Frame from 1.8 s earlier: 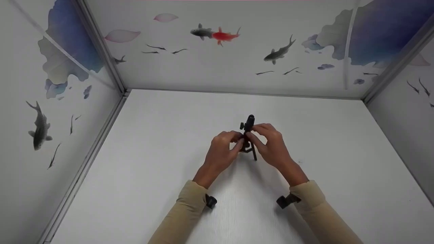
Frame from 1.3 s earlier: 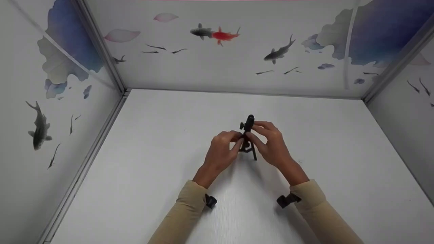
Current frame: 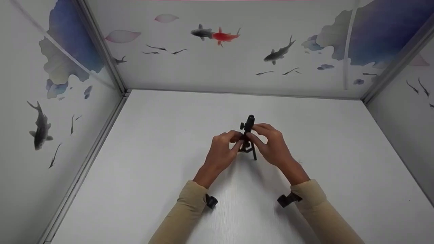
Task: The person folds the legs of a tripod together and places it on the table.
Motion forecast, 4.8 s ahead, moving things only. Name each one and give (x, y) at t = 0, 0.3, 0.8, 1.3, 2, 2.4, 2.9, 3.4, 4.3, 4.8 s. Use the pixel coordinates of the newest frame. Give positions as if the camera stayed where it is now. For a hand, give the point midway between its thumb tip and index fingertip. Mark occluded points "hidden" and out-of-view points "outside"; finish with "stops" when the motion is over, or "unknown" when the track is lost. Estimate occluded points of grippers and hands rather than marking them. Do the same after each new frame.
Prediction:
left hand: (247, 139) (247, 138) (247, 138) (247, 139) (246, 140) (243, 142) (243, 144) (242, 149) stops
right hand: (251, 132) (250, 132) (251, 132) (251, 133) (251, 132) (251, 133) (252, 140) (249, 150) stops

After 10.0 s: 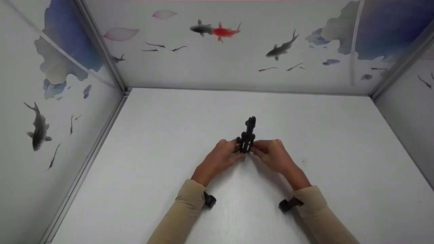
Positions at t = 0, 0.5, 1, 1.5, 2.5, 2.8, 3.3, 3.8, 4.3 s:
black mini tripod: (248, 136) (248, 136) (249, 136) (248, 136) (251, 138) (249, 138) (243, 137) (240, 140) (237, 149)
left hand: (247, 152) (249, 151) (250, 150) (247, 147) (260, 123) (256, 122) (239, 124) (225, 132) (217, 145)

